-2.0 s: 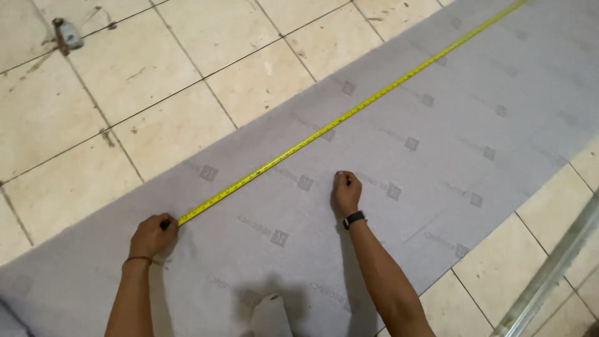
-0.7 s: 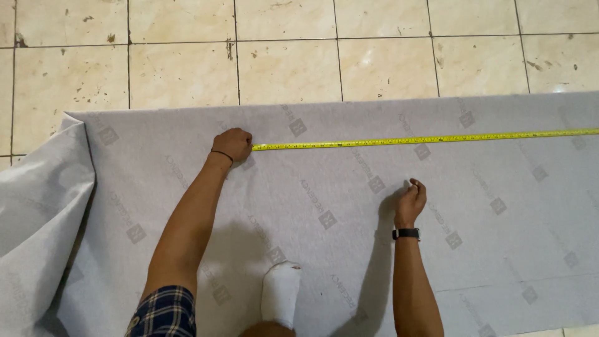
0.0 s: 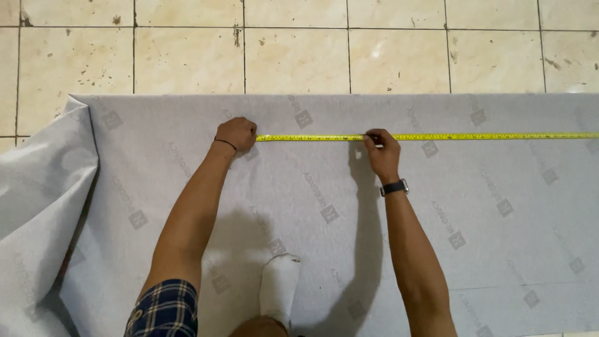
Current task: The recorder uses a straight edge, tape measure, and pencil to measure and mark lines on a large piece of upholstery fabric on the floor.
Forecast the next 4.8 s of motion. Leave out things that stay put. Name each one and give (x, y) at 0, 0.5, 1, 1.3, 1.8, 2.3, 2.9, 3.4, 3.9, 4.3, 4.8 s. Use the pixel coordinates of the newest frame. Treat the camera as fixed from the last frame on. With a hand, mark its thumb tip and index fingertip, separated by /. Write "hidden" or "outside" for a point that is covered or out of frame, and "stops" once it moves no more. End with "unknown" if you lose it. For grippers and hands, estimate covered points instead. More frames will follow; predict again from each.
black tape measure with yellow blade: (256, 137) (255, 137) (255, 137) (254, 137) (255, 137) (255, 138) (255, 138) (257, 130) (262, 153) (298, 236) (322, 280)
short pencil: (373, 138) (324, 128) (323, 129) (322, 129) (324, 131) (324, 130) (331, 123) (467, 159) (490, 228) (539, 209) (523, 225)
left hand: (252, 134)/(252, 136) (251, 136)/(251, 138) (250, 135)/(251, 137) (250, 136)/(251, 137) (250, 136)/(252, 137) (251, 137)/(252, 137) (252, 136)/(252, 137) (256, 131)/(256, 131) (269, 156)/(266, 154) (315, 251)/(309, 248) (344, 295)/(336, 259)
right hand: (368, 135)/(371, 132) (319, 130)/(317, 125) (318, 133)/(317, 127) (318, 133)/(316, 127) (317, 133)/(317, 128) (317, 133)/(317, 129) (324, 128)/(323, 125) (463, 158)/(463, 154) (508, 217)/(505, 212) (570, 202)/(547, 202) outside

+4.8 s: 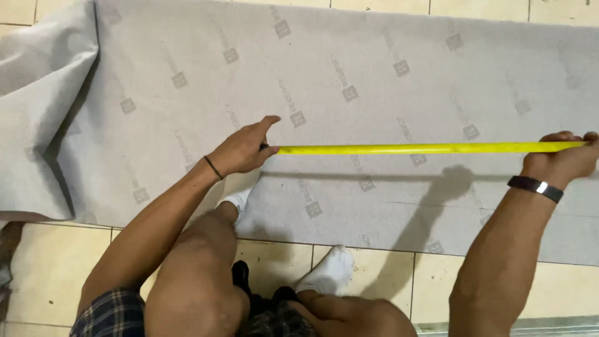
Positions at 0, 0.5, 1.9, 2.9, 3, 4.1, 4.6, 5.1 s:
black tape measure with yellow blade: (266, 148) (247, 144) (97, 166) hidden hidden hidden hidden hidden
short pencil: (495, 137) (463, 143) (333, 186) hidden hidden hidden hidden hidden
left hand: (275, 150)/(275, 117) (257, 148)/(256, 111) (118, 160)/(98, 146) (197, 35)/(181, 3) (197, 33)/(181, 3) unknown
right hand: outside/(591, 139) (518, 138)/(496, 134) (326, 177)/(331, 179) (228, 58)/(242, 53) (230, 59)/(245, 53) outside outside outside

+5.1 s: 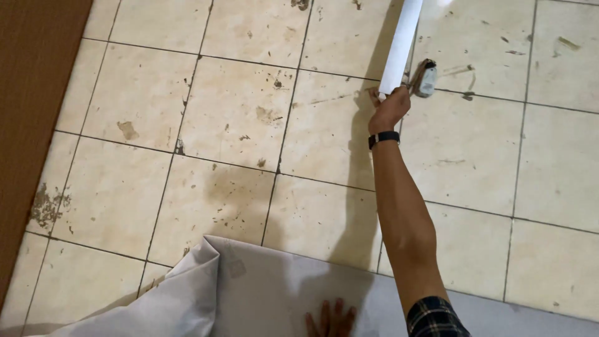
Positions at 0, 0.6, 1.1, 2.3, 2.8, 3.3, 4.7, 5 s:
short metal straight edge: (402, 42) (457, 145) outside outside outside outside outside outside
left hand: (355, 319)/(351, 311) outside/(341, 304) outside/(336, 306) outside outside outside outside outside
right hand: (403, 86)/(393, 91) (464, 171)/(470, 195) outside outside outside outside outside outside

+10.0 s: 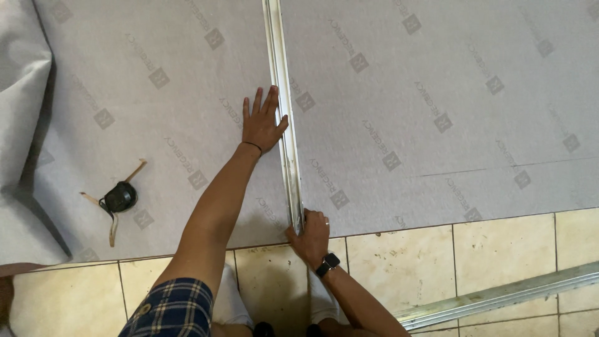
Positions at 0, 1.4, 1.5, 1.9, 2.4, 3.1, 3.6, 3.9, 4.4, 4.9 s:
short pencil: hidden (306, 173) (306, 176) (306, 180) (301, 154) (288, 27) outside outside (293, 76) (340, 227)
short metal straight edge: (283, 92) (282, 86) (281, 87) (279, 87) (278, 84) (276, 63) (276, 60) (277, 55) (275, 64) (285, 120)
left hand: (286, 118)/(275, 88) (281, 112)/(274, 81) (281, 113)/(274, 81) (279, 112)/(269, 80) (279, 111)/(271, 79) (280, 110)/(270, 79) (281, 110)/(272, 82) (283, 108)/(271, 81) (281, 114)/(271, 82) (284, 146)/(278, 115)
right hand: (291, 226)/(303, 214) (305, 176)/(303, 171) (305, 180)/(303, 175) (305, 183)/(303, 178) (299, 157)/(297, 153) (283, 28)/(283, 23) outside outside (289, 73)/(290, 70) (341, 229)/(342, 222)

